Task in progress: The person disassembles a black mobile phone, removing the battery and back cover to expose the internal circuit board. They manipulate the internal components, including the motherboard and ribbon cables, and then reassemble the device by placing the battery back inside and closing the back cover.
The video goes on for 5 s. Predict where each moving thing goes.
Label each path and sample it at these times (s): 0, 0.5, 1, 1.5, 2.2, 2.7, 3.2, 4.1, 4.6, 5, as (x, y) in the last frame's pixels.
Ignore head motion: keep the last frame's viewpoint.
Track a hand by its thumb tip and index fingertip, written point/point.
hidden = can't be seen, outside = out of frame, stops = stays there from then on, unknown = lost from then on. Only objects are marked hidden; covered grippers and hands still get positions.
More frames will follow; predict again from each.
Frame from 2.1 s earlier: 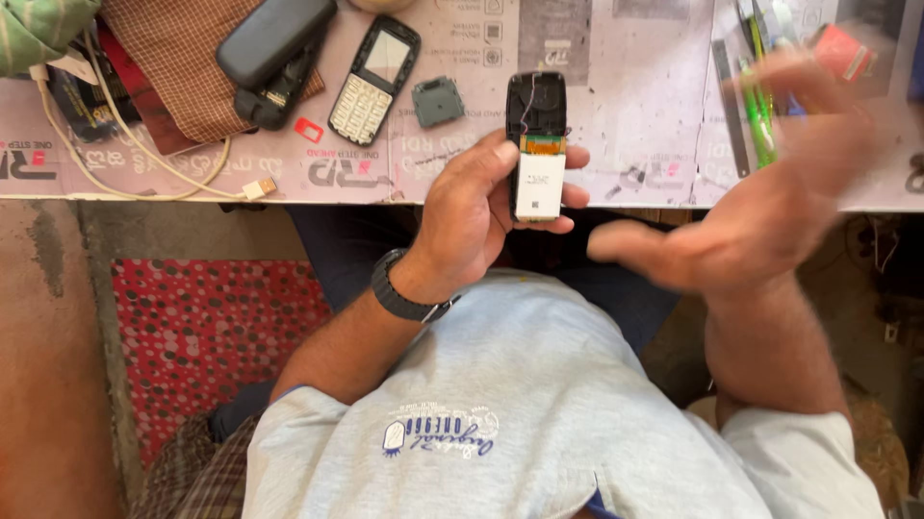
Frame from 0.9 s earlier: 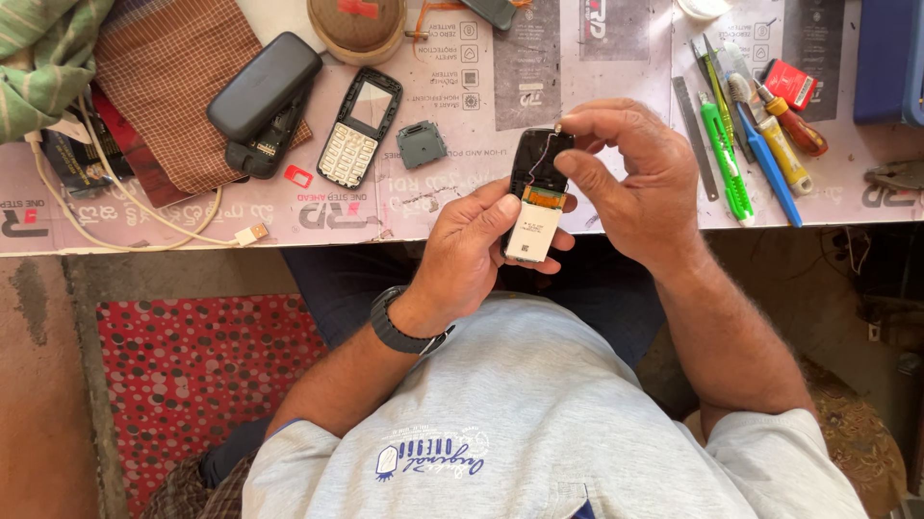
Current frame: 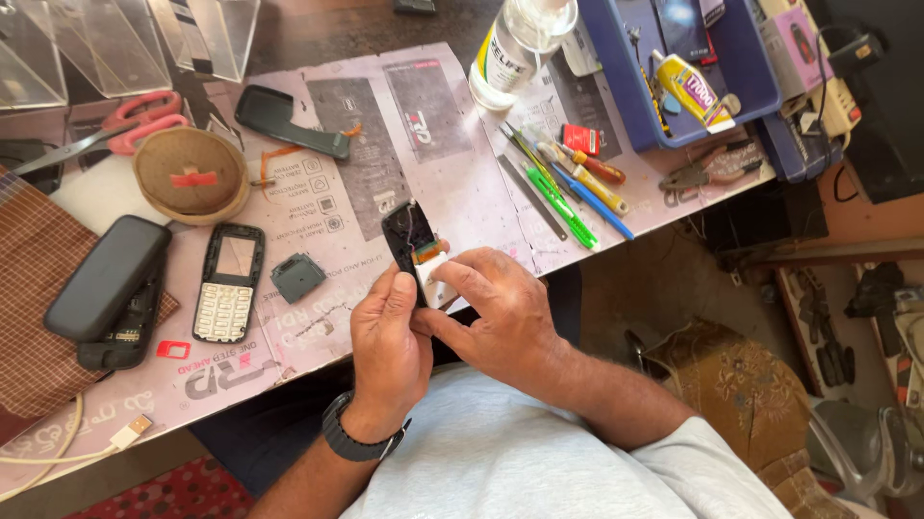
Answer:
opened black phone with circuit board and screen: (417, 255) (422, 256) (412, 273) (393, 281) (390, 289) (394, 289) (392, 297) (390, 307) (378, 296) (379, 282)
left hand: (404, 275)/(427, 246) (418, 283)/(424, 264) (412, 299)/(386, 237) (367, 282)/(354, 235) (359, 290)/(350, 246) (364, 281)/(354, 243) (358, 277)/(357, 250) (352, 280)/(355, 263) (346, 284)/(346, 251) (343, 271)/(344, 247)
right hand: (417, 317)/(435, 272) (435, 310)/(443, 273) (434, 311)/(431, 280) (419, 316)/(416, 286) (423, 324)/(412, 295) (425, 320)/(416, 291) (415, 331)/(410, 303) (409, 342)/(408, 310) (395, 336)/(396, 305) (389, 334)/(396, 288)

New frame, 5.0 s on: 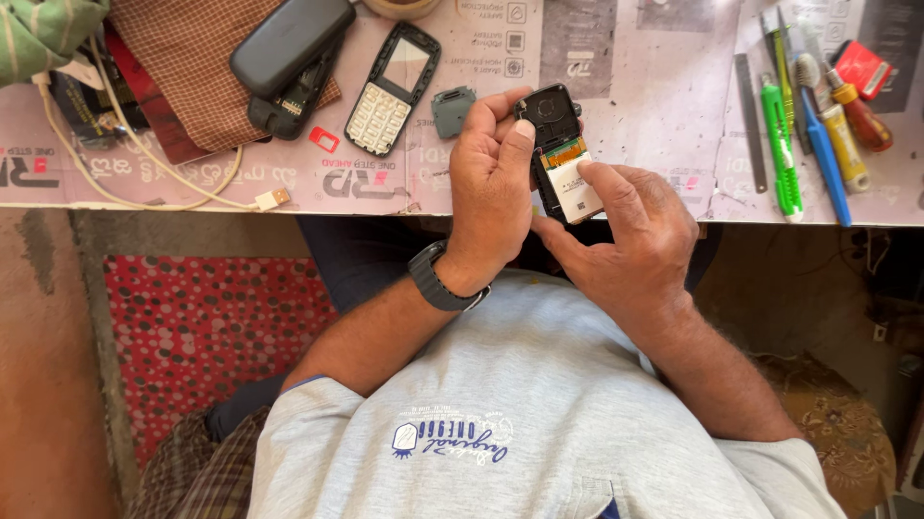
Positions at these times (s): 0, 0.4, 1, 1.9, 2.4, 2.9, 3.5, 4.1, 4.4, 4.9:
opened black phone with circuit board and screen: (560, 153) (594, 164) (585, 149) (594, 152) (573, 157) (573, 159) (574, 167) (579, 177) stops
left hand: (525, 121)/(535, 95) (570, 194)/(570, 104) (569, 191)/(558, 109) (576, 192)/(574, 117) (578, 204)/(581, 123) (586, 207)/(582, 126) (581, 218)/(591, 136) (597, 224)/(602, 140) stops
right hand: (541, 213)/(585, 167) (620, 203)/(639, 154) (597, 190)/(629, 115) (571, 191)/(575, 174) (564, 183)/(572, 180) (564, 192)/(576, 187) (575, 191)/(587, 191) (584, 192)/(600, 191) stops

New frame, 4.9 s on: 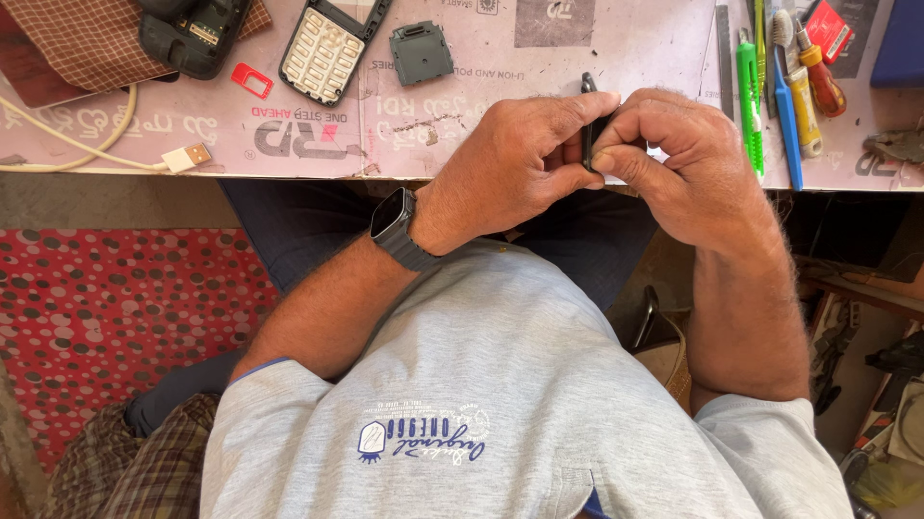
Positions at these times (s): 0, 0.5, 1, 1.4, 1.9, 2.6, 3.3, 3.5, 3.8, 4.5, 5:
opened black phone with circuit board and screen: (591, 133) (615, 124) (626, 125) (631, 141) (633, 135) (623, 129) (589, 90) (586, 91) (585, 87) (590, 99) (583, 97)
left hand: (605, 186)/(620, 94) (592, 167)/(610, 83) (578, 155)/(610, 85) (565, 141)/(609, 86) (563, 121)/(603, 61) (558, 99)/(584, 72) (560, 90)/(590, 71) (558, 85)/(590, 68) (563, 93)/(588, 71) (554, 126)/(585, 79) (558, 115)/(585, 73)
right hand: (591, 155)/(607, 156) (600, 170)/(592, 151) (611, 162)/(594, 140) (635, 189)/(698, 111) (631, 165)/(683, 114) (625, 159)/(674, 110) (586, 170)/(654, 113) (588, 171)/(644, 122) (589, 166)/(640, 122) (618, 101)/(669, 46) (622, 148)/(620, 97)

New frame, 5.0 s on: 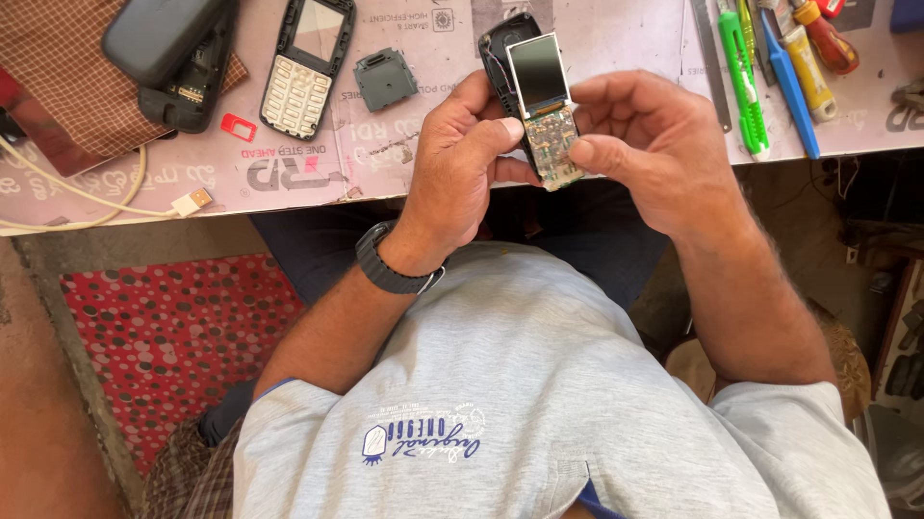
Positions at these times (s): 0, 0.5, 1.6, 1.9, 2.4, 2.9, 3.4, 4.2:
opened black phone with circuit board and screen: (534, 102) (532, 87) (536, 76) (547, 71) (538, 80) stops
left hand: (511, 124)/(536, 78) (526, 119)/(534, 77) (535, 118)/(539, 79) (546, 115)/(552, 78) (526, 113)/(540, 70) (535, 111)/(549, 63) stops
right hand: (578, 148)/(574, 96) (539, 166)/(576, 124) (560, 144)/(618, 112) (569, 144)/(627, 106) (600, 124)/(600, 99) (583, 113)/(582, 91) (574, 124)/(581, 65) (575, 132)/(572, 72)

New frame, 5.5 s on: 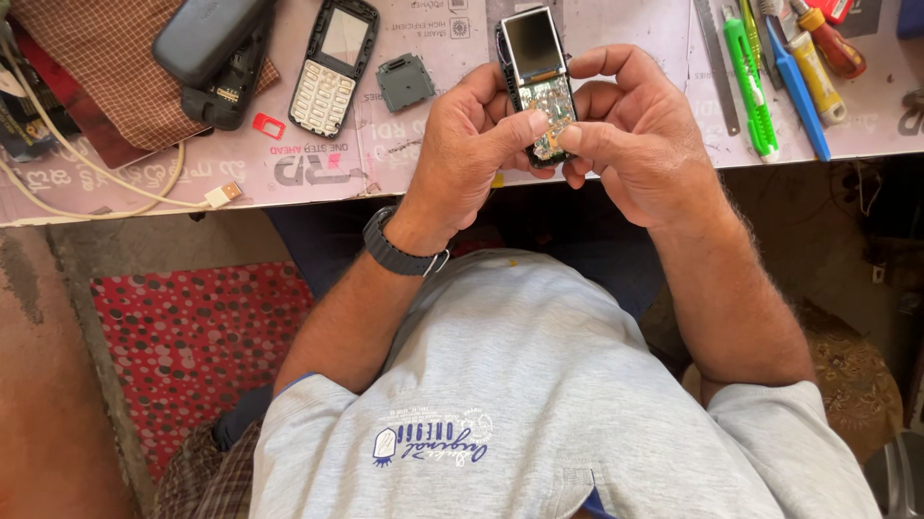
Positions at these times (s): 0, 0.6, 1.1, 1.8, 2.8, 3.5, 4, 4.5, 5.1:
opened black phone with circuit board and screen: (537, 87) (540, 88) (544, 86) (539, 88) (537, 80) (534, 80) (540, 78) (566, 62) (565, 66)
left hand: (539, 116)/(546, 82) (540, 121)/(547, 80) (546, 121)/(552, 83) (537, 119)/(546, 81) (537, 113)/(543, 72) (537, 116)/(536, 69) (534, 108)/(541, 67) (529, 68)/(552, 65) (528, 90)/(567, 48)
right hand: (569, 128)/(570, 66) (564, 124)/(568, 50) (566, 136)/(587, 43) (574, 134)/(577, 59) (559, 138)/(568, 73) (563, 130)/(570, 79) (566, 155)/(571, 110) (593, 130)/(610, 86) (592, 153)/(608, 102)

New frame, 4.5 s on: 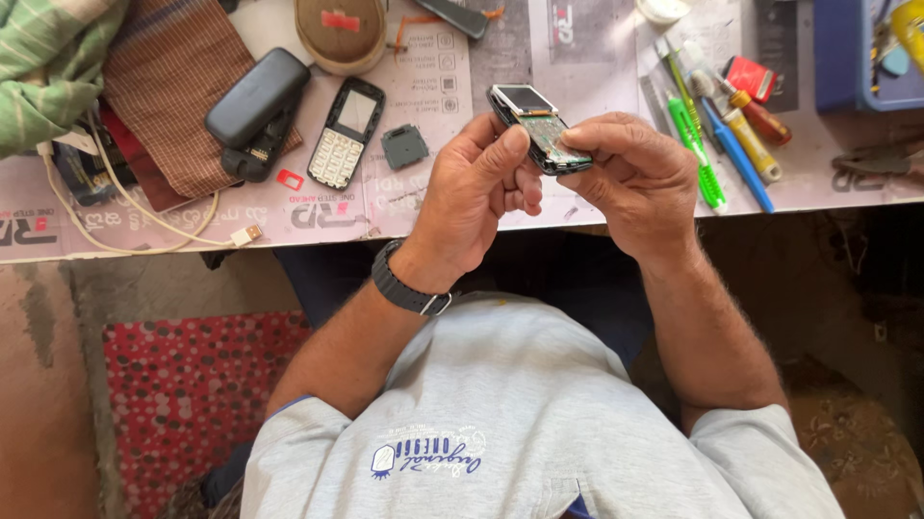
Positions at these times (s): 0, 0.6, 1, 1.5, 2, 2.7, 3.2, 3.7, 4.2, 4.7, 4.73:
opened black phone with circuit board and screen: (539, 127) (535, 128) (537, 134) (532, 129) (543, 154) (550, 151) (561, 148) (561, 129) (565, 129) (569, 108) (568, 108)
left hand: (510, 131)/(531, 131) (508, 144)/(538, 117) (538, 175)/(541, 148) (526, 161)/(535, 132) (537, 178)/(548, 149) (538, 173)/(555, 154) (514, 158)/(560, 149) (535, 175)/(548, 149) (542, 174)/(545, 144) stops
right hand: (564, 176)/(572, 142) (563, 192)/(567, 151) (551, 186)/(563, 163) (543, 179)/(553, 133) (554, 157)/(552, 101) (554, 171)/(561, 137) (565, 162)/(579, 134) (568, 140)/(587, 119) (572, 133)/(586, 121) (580, 120)/(593, 98) (581, 121)/(593, 99)

